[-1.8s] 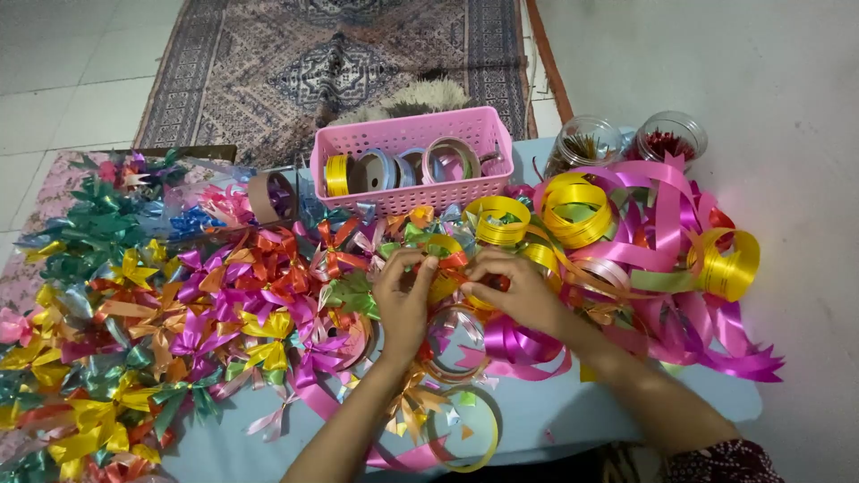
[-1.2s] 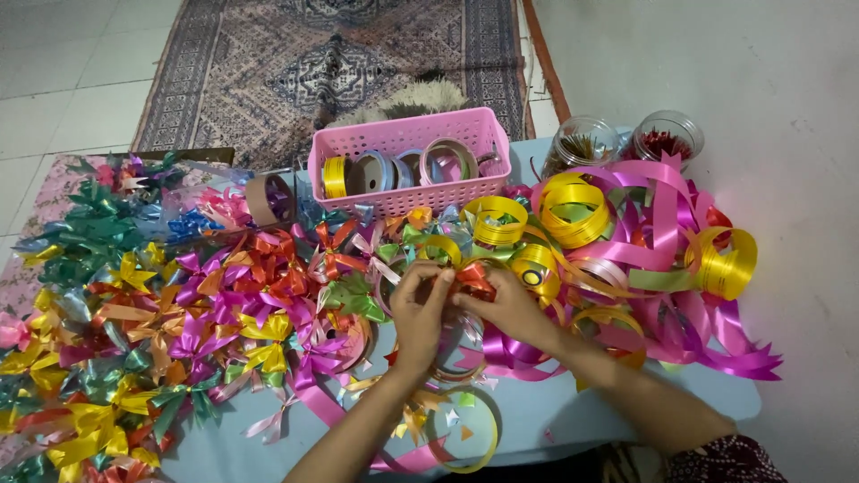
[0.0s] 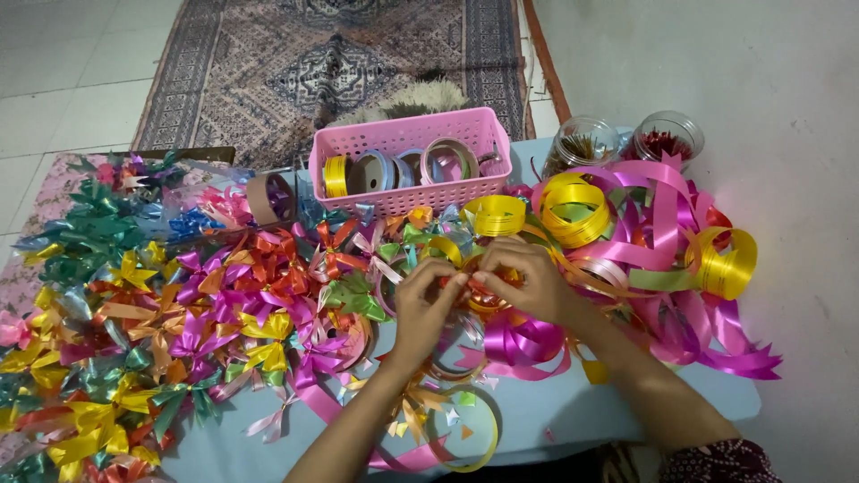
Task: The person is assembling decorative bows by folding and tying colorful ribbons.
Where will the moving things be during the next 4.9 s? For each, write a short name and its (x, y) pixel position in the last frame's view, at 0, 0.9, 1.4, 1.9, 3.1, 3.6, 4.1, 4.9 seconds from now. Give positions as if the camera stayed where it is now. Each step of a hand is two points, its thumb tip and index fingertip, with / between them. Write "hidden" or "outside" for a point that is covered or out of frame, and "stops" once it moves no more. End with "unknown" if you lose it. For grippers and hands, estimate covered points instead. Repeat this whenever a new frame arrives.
left hand: (466, 274)/(464, 282) (454, 268)/(452, 276) (471, 281)/(471, 281) (472, 287)/(471, 282) (468, 283)/(464, 288) (472, 293)/(469, 284) stops
right hand: (474, 273)/(488, 284) (510, 263)/(482, 233) (469, 283)/(467, 273) (471, 270)/(468, 272) stops

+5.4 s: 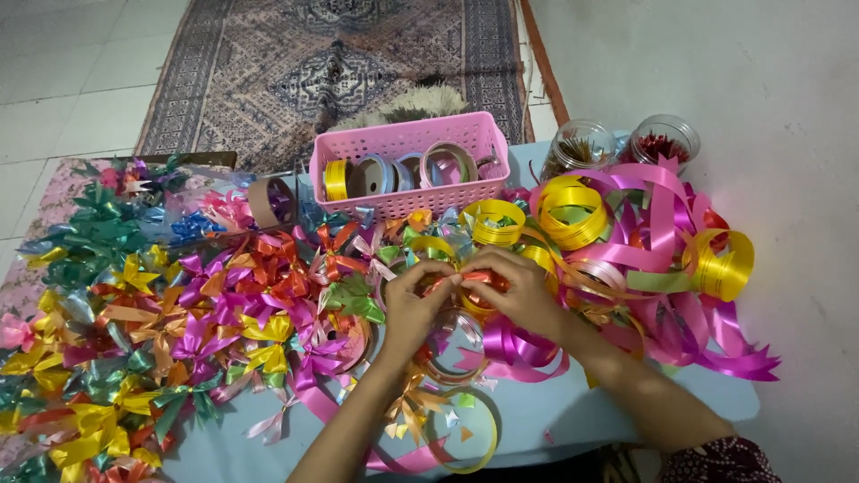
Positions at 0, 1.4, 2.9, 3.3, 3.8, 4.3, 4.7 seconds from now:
red-orange ribbon bow: (460, 279) (460, 281) (479, 288) (491, 299) (464, 278) stops
left hand: (462, 282)/(457, 277) (462, 279)/(457, 274) (476, 293)/(472, 295) (483, 308)/(484, 305) (458, 275)/(458, 275) (459, 278)/(454, 274) (462, 283)/(459, 278)
right hand: (464, 281)/(463, 271) (470, 275)/(464, 270) (469, 275)/(469, 277) (477, 288)/(470, 296) (477, 265)/(472, 261) (468, 282)/(461, 282) (469, 282)/(464, 282)

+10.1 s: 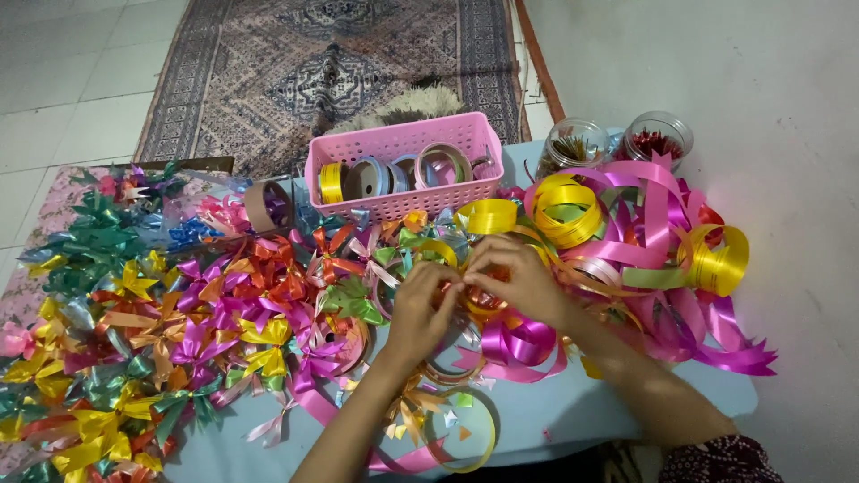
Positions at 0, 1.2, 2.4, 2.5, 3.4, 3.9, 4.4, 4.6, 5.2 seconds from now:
red-orange ribbon bow: (466, 279) (458, 269) stops
left hand: (461, 285)/(462, 283) (453, 275)/(449, 263) (451, 274)/(450, 272) (444, 268)/(446, 269) (442, 269)/(442, 270) (453, 278)/(448, 280) (444, 273)/(443, 272) (451, 277)/(452, 273) (452, 277)/(449, 279)
right hand: (465, 280)/(468, 276) (470, 267)/(466, 264) (473, 268)/(473, 262) (470, 273)/(470, 267) (458, 294)/(458, 283) (474, 263)/(467, 261) (460, 287)/(460, 276) (462, 283)/(464, 277) (465, 273)/(463, 274)

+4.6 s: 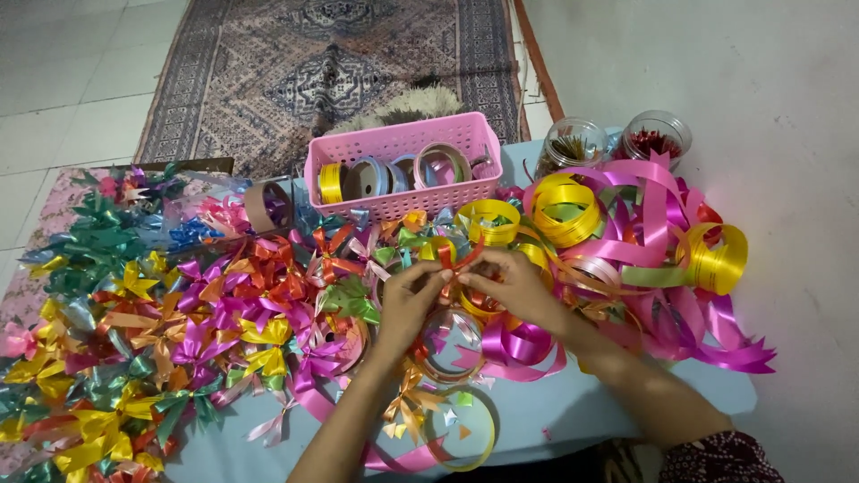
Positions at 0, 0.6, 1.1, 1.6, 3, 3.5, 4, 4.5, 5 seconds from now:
red-orange ribbon bow: (451, 270) (452, 271) (450, 272) (448, 271) (419, 260) (371, 265) (271, 272) (243, 287) (243, 287)
left hand: (452, 277)/(452, 272) (452, 277)/(449, 279) (450, 279)/(448, 288) (448, 274)/(444, 281) (426, 267)/(422, 269) (374, 274)/(352, 259) (263, 281)/(248, 273) (259, 291)/(251, 271) (419, 289)/(435, 264)
right hand: (463, 283)/(464, 277) (465, 273)/(464, 274) (465, 275)/(462, 263) (463, 274)/(475, 275) (499, 232)/(498, 226) (497, 235)/(494, 230) (493, 236)/(491, 231) (493, 239)/(489, 234) (490, 243)/(485, 241)

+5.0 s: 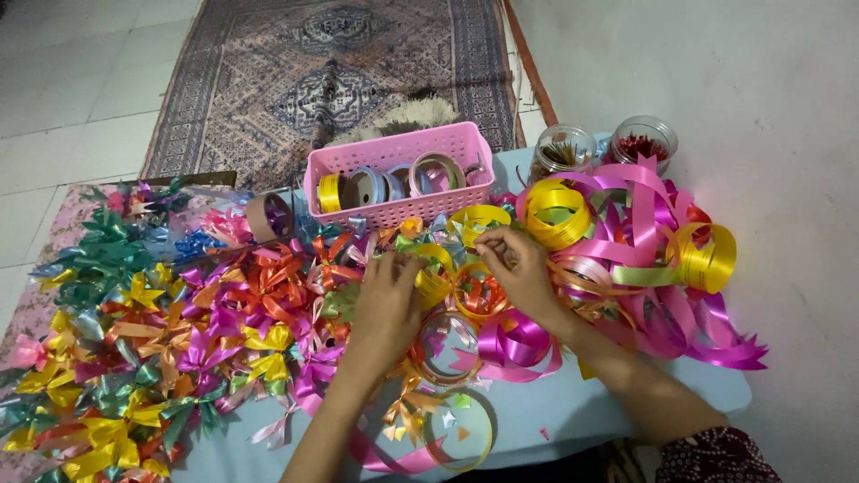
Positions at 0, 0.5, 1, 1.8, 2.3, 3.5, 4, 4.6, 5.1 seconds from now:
light blue ribbon spool: (366, 189) (366, 189) (366, 189) (366, 189) (366, 189) (362, 191) (360, 176) (408, 251) (431, 264)
left hand: (412, 290)/(428, 266) (418, 277)/(412, 269) (430, 283)/(407, 252) (398, 282)/(403, 242) (400, 273)/(401, 243) (401, 271)/(404, 245) (404, 272)/(407, 246) (379, 260)/(371, 235) (409, 274)/(407, 252)
right hand: (482, 245)/(477, 242) (475, 253)/(471, 249) (476, 252)/(472, 248) (448, 238)/(445, 235) (412, 190)/(415, 195) (387, 194)/(372, 200) (377, 174)/(362, 177) (454, 233)/(437, 218) (463, 274)/(461, 248)

